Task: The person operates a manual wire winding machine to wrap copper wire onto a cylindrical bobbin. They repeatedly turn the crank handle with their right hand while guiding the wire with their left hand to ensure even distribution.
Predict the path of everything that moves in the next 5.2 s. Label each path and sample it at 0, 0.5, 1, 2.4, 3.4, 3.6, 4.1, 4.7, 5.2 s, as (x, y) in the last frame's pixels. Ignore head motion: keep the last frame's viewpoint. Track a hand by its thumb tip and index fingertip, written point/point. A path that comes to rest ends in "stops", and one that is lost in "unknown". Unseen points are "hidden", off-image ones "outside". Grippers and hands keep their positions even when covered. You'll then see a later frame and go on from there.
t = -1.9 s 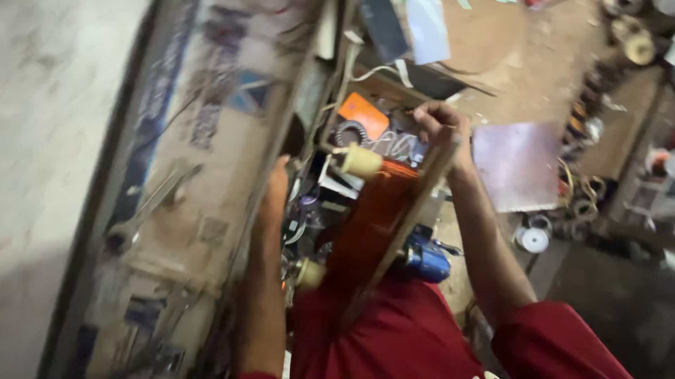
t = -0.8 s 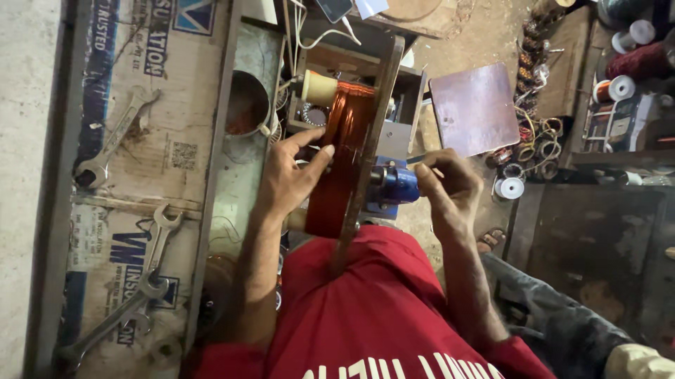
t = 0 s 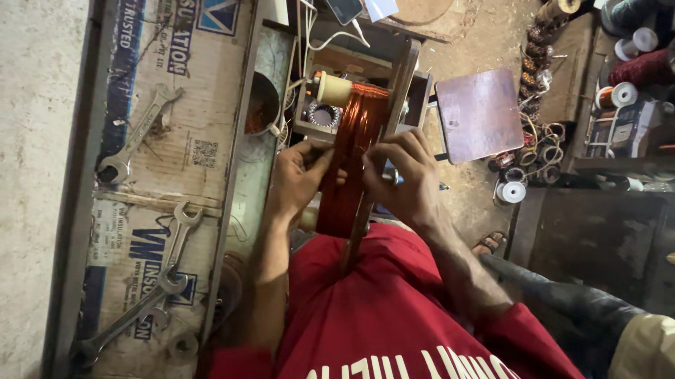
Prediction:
wooden winding frame with copper wire coil and cream bobbins: (354, 160) (349, 166) (346, 168) (343, 163) (340, 166) (336, 172) (361, 169) (393, 121) (383, 130)
dark metal crank handle: (436, 185) (436, 185) (436, 185) (436, 185) (436, 185) (436, 185) (445, 159) (446, 181) (453, 181)
left hand: (334, 153)/(340, 146) (344, 148)/(343, 130) (336, 149)/(339, 143) (342, 156)/(341, 142) (314, 234)/(315, 226) (314, 237)/(311, 230) (335, 261)/(329, 245) (314, 292)/(318, 300) (310, 280)/(316, 288)
right hand: (368, 158)/(372, 153) (352, 146)/(355, 138) (352, 147)/(350, 139) (359, 141)/(359, 136) (342, 86)/(338, 85) (333, 88)/(332, 87) (442, 165)/(445, 148) (412, 199)/(436, 179) (448, 206)/(455, 198)

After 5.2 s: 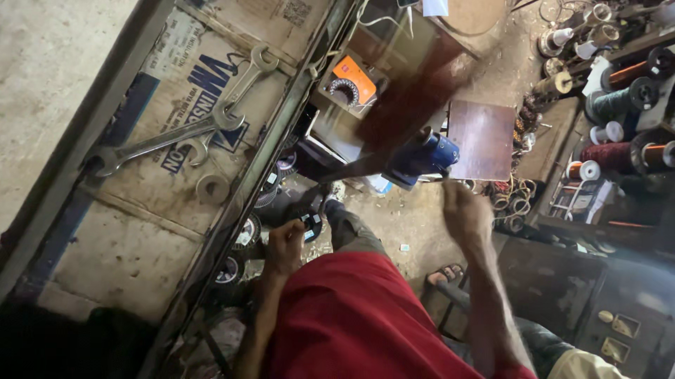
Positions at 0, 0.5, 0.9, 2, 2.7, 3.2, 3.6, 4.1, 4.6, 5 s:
wooden winding frame with copper wire coil and cream bobbins: (409, 100) (406, 130) (402, 110) (410, 106) (393, 111) (394, 118) (393, 111) (394, 113) (401, 116) (383, 114)
dark metal crank handle: (445, 177) (467, 148) (433, 174) (445, 186) (432, 178) (479, 155) (431, 180) (473, 151) (436, 189) (469, 150)
left hand: (301, 224)/(299, 239) (310, 219)/(307, 232) (311, 221)/(306, 240) (309, 217)/(307, 231) (307, 213)/(306, 230) (307, 209)/(305, 227) (307, 214)/(311, 224) (308, 210)/(306, 230) (308, 211)/(305, 233) (305, 207)/(304, 227)
right hand: (449, 183)/(455, 179) (491, 99)/(477, 122) (434, 163)/(426, 172) (470, 178)/(460, 179) (431, 170)/(432, 169) (524, 114)/(510, 122) (429, 175)/(425, 176) (524, 106)/(513, 111) (449, 182)/(445, 180) (517, 106)/(508, 107)

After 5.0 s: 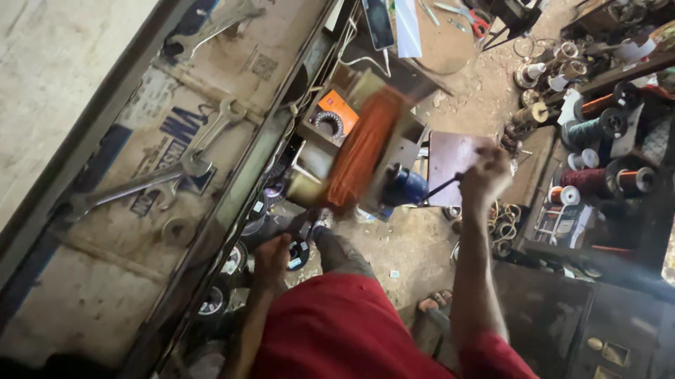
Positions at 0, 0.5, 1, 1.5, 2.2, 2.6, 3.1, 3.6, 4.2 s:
wooden winding frame with copper wire coil and cream bobbins: (364, 149) (378, 134) (377, 154) (371, 144) (379, 147) (366, 150) (377, 141) (377, 138) (376, 148)
dark metal crank handle: (441, 187) (410, 214) (442, 186) (411, 222) (416, 203) (431, 217) (430, 178) (443, 206) (410, 218)
right hand: (487, 147)/(479, 147) (415, 202)/(413, 203) (483, 142)/(479, 146) (419, 219)/(419, 218) (404, 188)/(420, 170) (466, 194)/(459, 192) (425, 169)/(429, 168) (498, 177)/(490, 173) (417, 201)/(416, 200)

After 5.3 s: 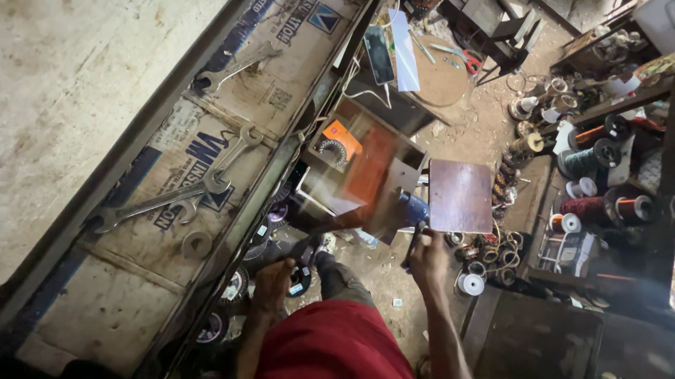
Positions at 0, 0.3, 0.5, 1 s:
wooden winding frame with copper wire coil and cream bobbins: (369, 171) (364, 174) (365, 179) (386, 168)
dark metal crank handle: (411, 247) (440, 223) (436, 204) (418, 246)
right hand: (421, 237)/(426, 231) (481, 182)/(487, 186) (469, 159)/(473, 164) (418, 234)/(429, 229)

